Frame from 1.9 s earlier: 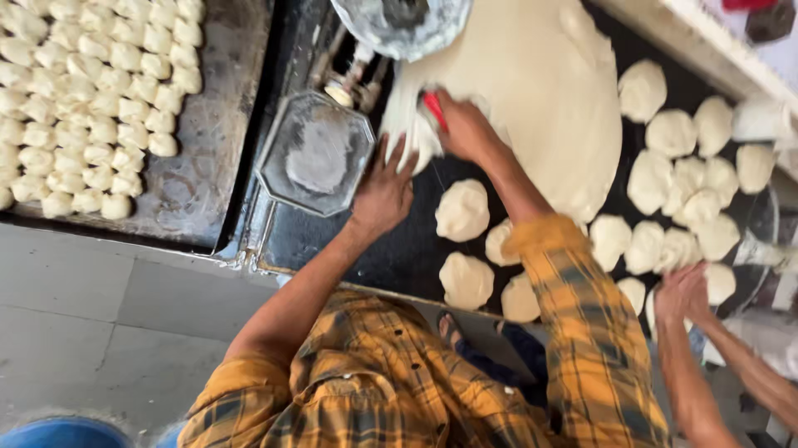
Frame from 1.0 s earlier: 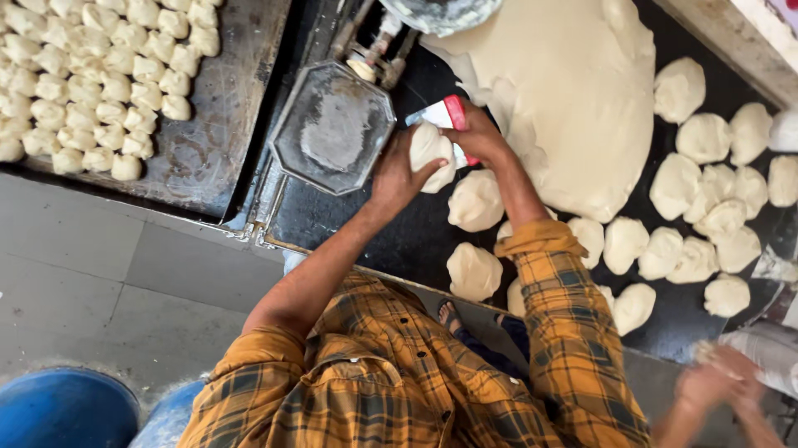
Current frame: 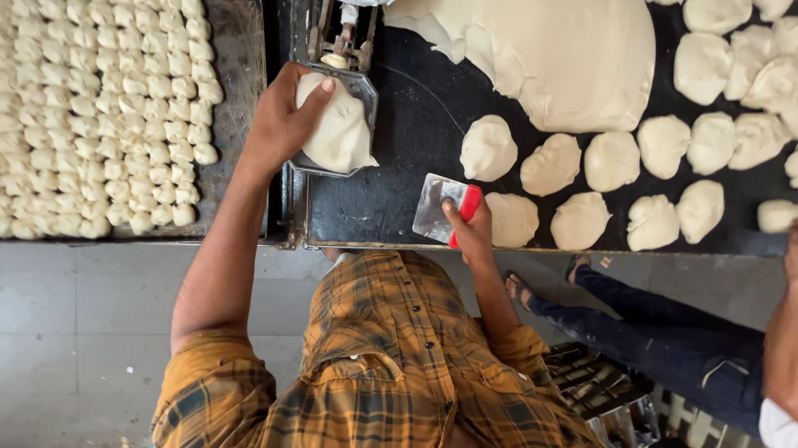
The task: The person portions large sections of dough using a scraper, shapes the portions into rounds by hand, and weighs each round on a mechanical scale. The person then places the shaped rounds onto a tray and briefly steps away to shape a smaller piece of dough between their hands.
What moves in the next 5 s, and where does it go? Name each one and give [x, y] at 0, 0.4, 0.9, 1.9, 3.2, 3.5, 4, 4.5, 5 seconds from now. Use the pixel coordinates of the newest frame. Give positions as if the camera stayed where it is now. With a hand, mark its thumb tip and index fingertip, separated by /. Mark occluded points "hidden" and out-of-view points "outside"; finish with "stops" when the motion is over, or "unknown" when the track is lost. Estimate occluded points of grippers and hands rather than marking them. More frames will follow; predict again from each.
red-handled metal dough scraper: [446, 210] [438, 215] [421, 206] [420, 195] stops
small pinch of dough: hidden hidden hidden hidden hidden hidden hidden [459, 87] [433, 205]
left hand: [334, 86]/[323, 78] [282, 65]/[261, 27] [204, 110]/[213, 111] [382, 212]/[373, 198] [372, 202]/[372, 200] [389, 183]/[390, 182] [402, 182]/[398, 178] [397, 185]/[394, 179] [394, 224]/[397, 214]
right hand: [445, 203]/[452, 193] [439, 206]/[448, 196] [420, 202]/[443, 189] [447, 36]/[446, 20] [517, 91]/[513, 85] [420, 156]/[418, 149] [439, 52]/[458, 22] [455, 89]/[454, 80] [442, 220]/[441, 193]

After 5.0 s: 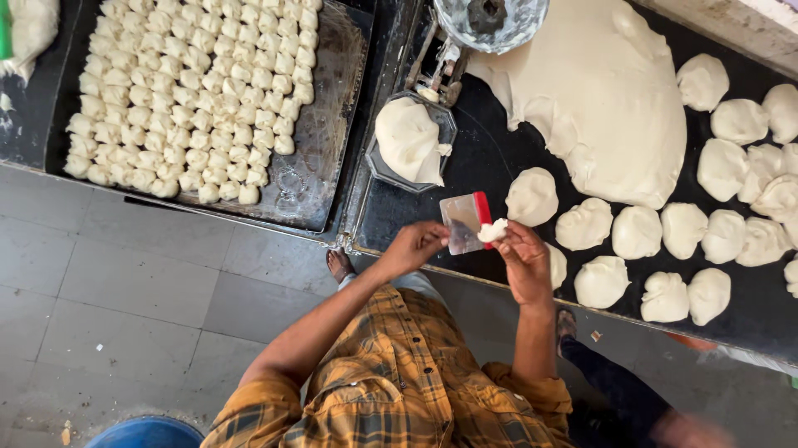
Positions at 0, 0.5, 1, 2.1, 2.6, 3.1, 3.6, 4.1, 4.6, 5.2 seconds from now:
small pinch of dough: [493, 230] [377, 246] [116, 318] outside outside outside outside hidden hidden hidden
left hand: [447, 243]/[449, 234] [378, 254]/[374, 238] [99, 325]/[98, 324] outside outside outside outside unknown
right hand: [499, 245]/[502, 221] [390, 243]/[384, 239] [146, 308]/[135, 304] outside outside outside outside unknown

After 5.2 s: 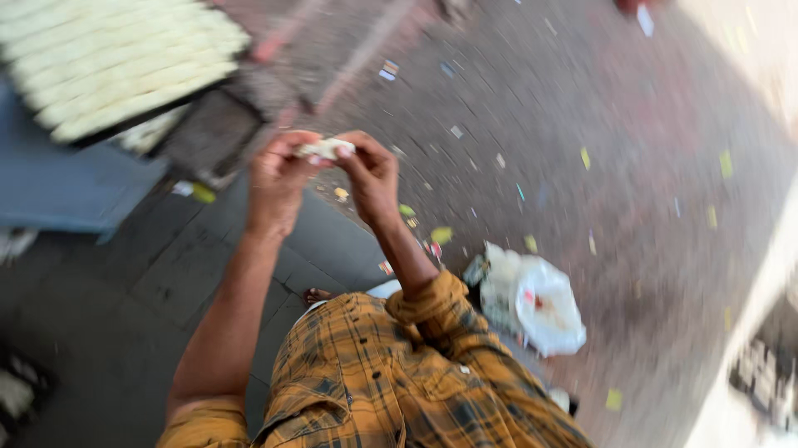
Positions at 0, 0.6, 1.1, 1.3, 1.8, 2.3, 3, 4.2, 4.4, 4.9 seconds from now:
small pinch of dough: [325, 149] outside outside outside outside outside outside outside outside hidden
left hand: [320, 153]/[316, 140] outside outside outside outside outside outside outside outside outside
right hand: [341, 144]/[336, 140] outside outside outside outside outside outside outside outside outside

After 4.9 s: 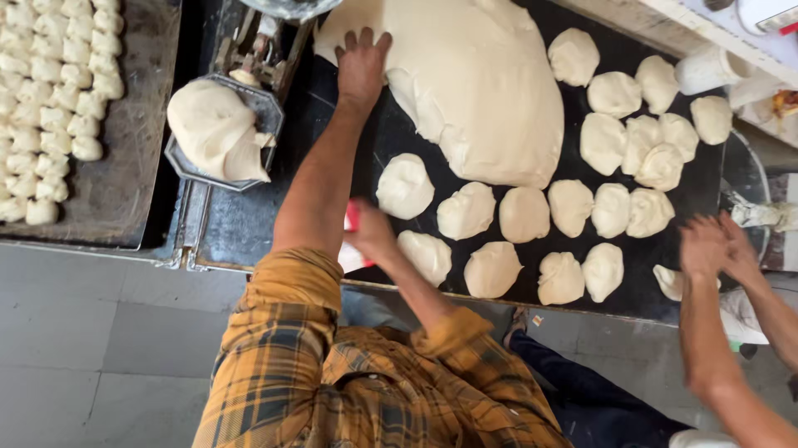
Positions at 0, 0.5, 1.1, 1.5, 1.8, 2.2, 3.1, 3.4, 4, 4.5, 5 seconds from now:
red-handled metal dough scraper: [352, 241] [384, 73] [391, 103] [374, 132] [365, 164] [322, 79] [333, 149] stops
large dough portion: [216, 129] [216, 129] [216, 129] [216, 129] [216, 129] [216, 129] [216, 129] [199, 116] [227, 137] [546, 280] [635, 373]
medium dough portion: hidden [353, 82] [342, 92] [345, 67] [336, 113] [342, 125] [310, 215] [322, 203] [316, 210] stops
left hand: [376, 65]/[385, 40] [360, 116]/[368, 101] [365, 157]/[344, 122] [357, 97]/[341, 84] [335, 119]/[321, 99] [343, 136]/[325, 117] [318, 205]/[303, 195] [316, 207]/[313, 197] [308, 207]/[302, 187] [319, 206]/[309, 192] [320, 199]/[309, 189]
right hand: [338, 232]/[349, 207] [392, 74]/[395, 37] [383, 90]/[398, 74] [367, 126]/[370, 117] [368, 158]/[403, 135] [326, 69]/[317, 48] [276, 127]/[290, 102] [173, 127]/[241, 82] [252, 137]/[264, 110] [580, 314]/[577, 244] [690, 419]/[690, 362]

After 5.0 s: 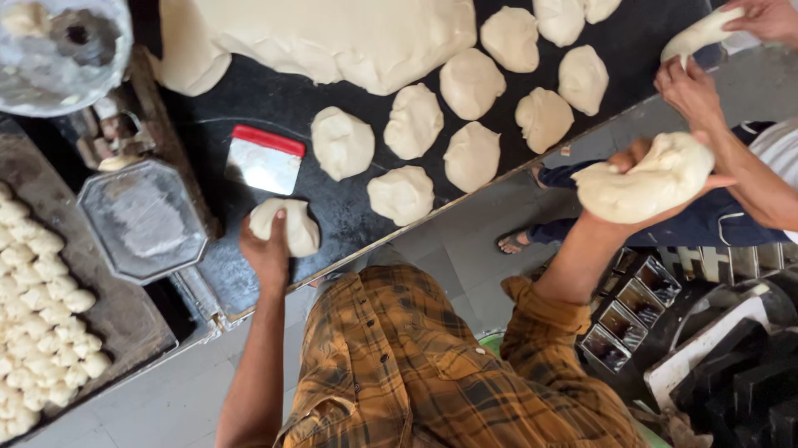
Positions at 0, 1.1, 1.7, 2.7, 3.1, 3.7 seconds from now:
red-handled metal dough scraper: [264, 159] [264, 159] [264, 159] [259, 173] [255, 174] [374, 206]
large dough portion: [646, 180] [673, 86] [282, 76] [245, 110] stops
medium dough portion: [286, 227] [285, 225] [278, 229] [275, 239] [278, 245] [290, 257]
left hand: [281, 211]/[267, 208] [275, 209]/[270, 211] [262, 206]/[262, 208] [271, 230]/[265, 224] [268, 238]/[271, 224] [293, 253]/[274, 227]
right hand: [717, 192]/[695, 139] [733, 70]/[786, 61] [276, 34]/[287, 26] [266, 192]/[279, 155] [250, 185]/[260, 144] [365, 202]/[376, 180]

